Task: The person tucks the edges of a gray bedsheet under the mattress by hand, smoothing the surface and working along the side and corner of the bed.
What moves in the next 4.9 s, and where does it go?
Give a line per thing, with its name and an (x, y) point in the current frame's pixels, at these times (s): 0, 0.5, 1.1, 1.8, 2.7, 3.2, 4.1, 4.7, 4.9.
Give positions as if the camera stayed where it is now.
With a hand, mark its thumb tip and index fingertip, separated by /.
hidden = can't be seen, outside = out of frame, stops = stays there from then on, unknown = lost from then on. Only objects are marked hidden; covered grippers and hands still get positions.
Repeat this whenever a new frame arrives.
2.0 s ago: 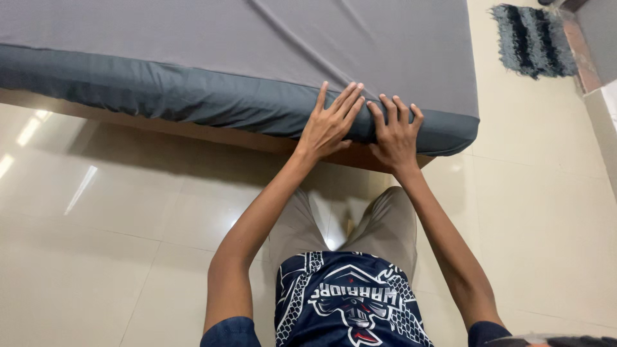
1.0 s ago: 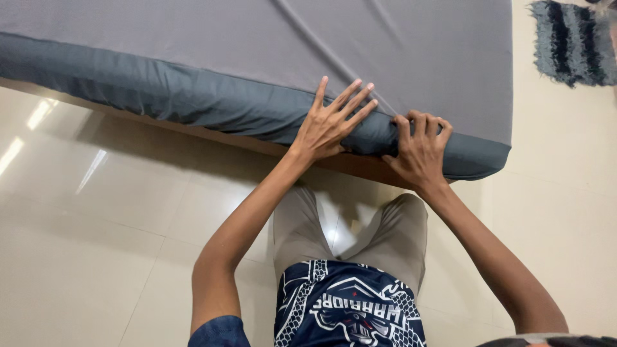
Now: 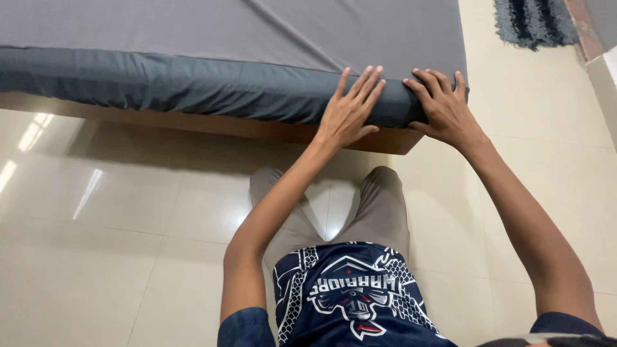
gray fitted bedsheet: (280, 50) (308, 51) (291, 52) (277, 57) (270, 78) (271, 73) (282, 69) (282, 56) (284, 52)
left hand: (374, 133)/(382, 77) (409, 102)/(419, 75) (403, 119)/(413, 81) (309, 125)/(312, 131) (311, 169)/(304, 171) (322, 166)/(314, 158) (335, 148)/(335, 138) (338, 151)/(342, 130) (339, 138)/(341, 124)
right hand: (410, 130)/(408, 81) (422, 118)/(427, 83) (409, 136)/(421, 87) (345, 133)/(355, 100) (343, 167)/(335, 160) (343, 178)/(340, 171) (356, 162)/(354, 142) (353, 143)/(352, 136) (355, 145)/(352, 126)

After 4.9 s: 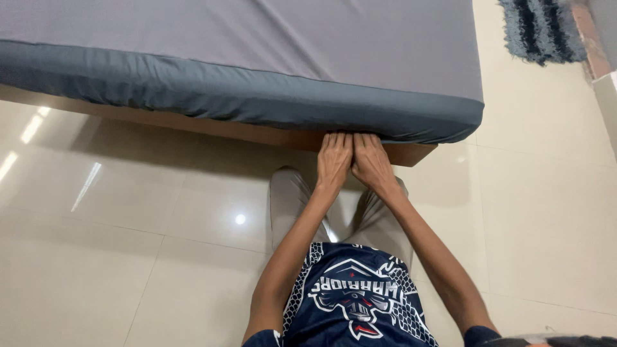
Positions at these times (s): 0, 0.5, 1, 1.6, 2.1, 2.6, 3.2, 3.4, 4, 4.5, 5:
gray fitted bedsheet: (289, 58) (291, 53) (292, 52) (294, 54) (301, 61) (309, 49) (308, 62) (303, 62) (299, 55) (290, 56) (248, 75)
left hand: (344, 148)/(346, 134) (353, 139)/(353, 131) (346, 144)/(351, 136) (346, 140)/(349, 134) (352, 155)/(359, 145) (383, 118)/(403, 100) (386, 118)/(405, 98) (396, 140)/(410, 104) (416, 119)/(431, 95) (411, 120)/(425, 95) (295, 149)/(312, 126)
right hand: (360, 156)/(357, 137) (395, 155)/(395, 131) (380, 154)/(389, 143) (387, 117)/(377, 90) (387, 111)/(382, 95) (408, 139)/(402, 100) (429, 121)/(423, 98) (427, 117)/(424, 100) (448, 143)/(444, 97) (445, 130)/(440, 96) (357, 173)/(373, 129)

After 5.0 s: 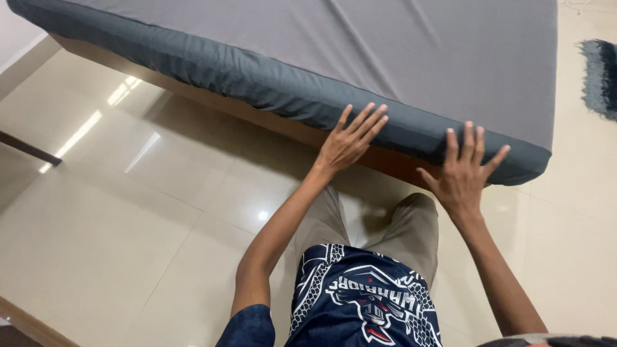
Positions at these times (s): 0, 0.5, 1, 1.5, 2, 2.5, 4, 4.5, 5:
gray fitted bedsheet: (342, 60) (349, 67) (323, 59) (330, 57) (321, 49) (331, 54) (371, 43) (378, 45) (387, 48)
left hand: (365, 136)/(388, 117) (338, 150)/(330, 143) (335, 150)/(338, 151) (329, 155)/(334, 149) (325, 157)/(329, 173) (328, 134)/(309, 139) (363, 121)/(362, 118) (364, 123)/(364, 113) (363, 124)/(368, 111)
right hand: (419, 173)/(448, 132) (381, 144)/(375, 135) (374, 149)/(370, 137) (363, 153)/(375, 133) (363, 153)/(374, 134) (371, 139)/(380, 99) (392, 139)/(394, 120) (402, 140)/(406, 126) (393, 142)/(408, 138)

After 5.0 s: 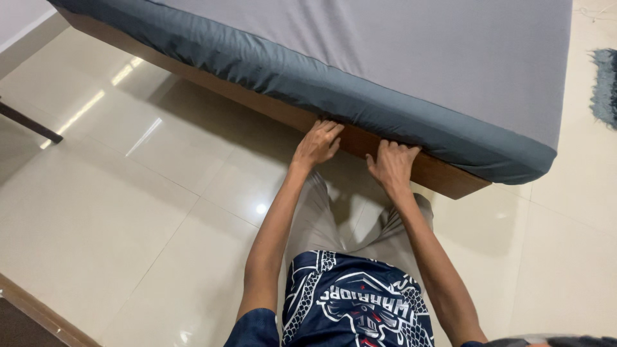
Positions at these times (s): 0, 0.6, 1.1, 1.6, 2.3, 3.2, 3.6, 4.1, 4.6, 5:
gray fitted bedsheet: (355, 56) (316, 71) (309, 57) (314, 46) (332, 47) (334, 46) (342, 46) (331, 54) (324, 55) (322, 51)
left hand: (336, 139)/(341, 125) (312, 141)/(308, 145) (371, 167)/(371, 161) (394, 160)/(403, 143) (407, 157)/(418, 142) (415, 155)/(419, 144) (422, 159)/(427, 152) (446, 172)/(457, 157) (441, 164)/(450, 149) (446, 161)/(451, 151)
right hand: (369, 155)/(385, 149) (416, 171)/(417, 162) (420, 169)/(417, 160) (429, 160)/(424, 150) (431, 158)/(436, 145) (450, 163)/(448, 154) (492, 158)/(492, 151) (484, 179)/(478, 175) (470, 159)/(471, 154) (462, 160)/(464, 148)

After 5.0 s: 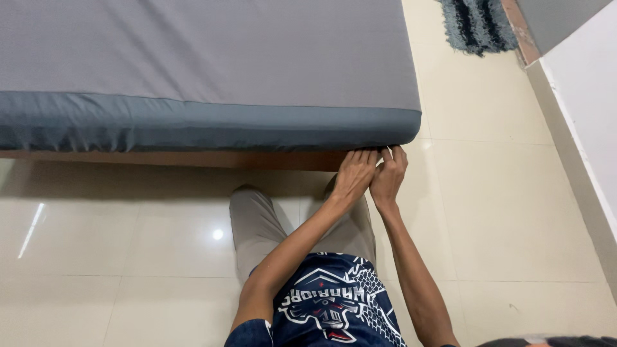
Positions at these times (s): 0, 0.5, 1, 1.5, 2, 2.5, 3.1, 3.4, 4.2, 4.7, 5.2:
gray fitted bedsheet: (227, 72) (220, 70) (213, 72) (208, 77) (254, 71) (163, 138) (112, 115) (128, 120) (152, 173) (158, 113) (176, 104)
left hand: (369, 161)/(371, 151) (367, 164)/(372, 154) (374, 170)/(384, 158) (380, 141)/(386, 117) (335, 122)/(332, 96) (67, 132)/(37, 119) (31, 281)/outside (51, 271)/outside (81, 160)/(52, 149) (187, 203)/(178, 193) (219, 187)/(215, 184)
right hand: (382, 158)/(381, 146) (383, 149)/(398, 142) (383, 136)/(385, 120) (379, 152)/(387, 116) (365, 137)/(376, 124) (184, 117)/(196, 92) (247, 174)/(238, 154) (260, 165)/(258, 148) (202, 144)/(208, 122) (256, 201)/(257, 187) (270, 171)/(268, 167)

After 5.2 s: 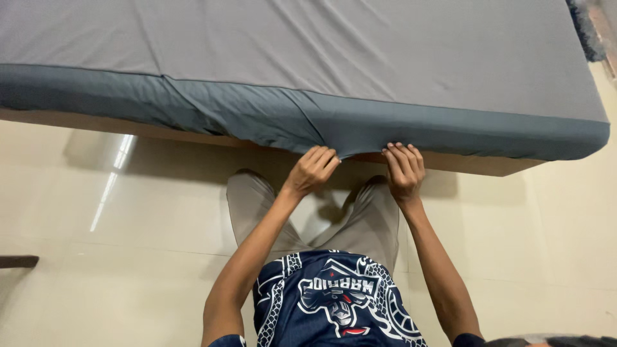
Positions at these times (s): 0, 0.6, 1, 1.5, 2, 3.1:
gray fitted bedsheet: (313, 75) (312, 81) (306, 98) (305, 100) (300, 102) (311, 85)
left hand: (336, 160)/(332, 157) (346, 180)/(334, 185) (340, 175)/(334, 174) (343, 180)/(337, 170) (330, 171)/(333, 159) (369, 131)/(383, 116)
right hand: (387, 152)/(387, 148) (393, 176)/(390, 176) (382, 173)/(383, 172) (365, 174)/(384, 153) (365, 155)/(372, 119) (404, 145)/(406, 100)

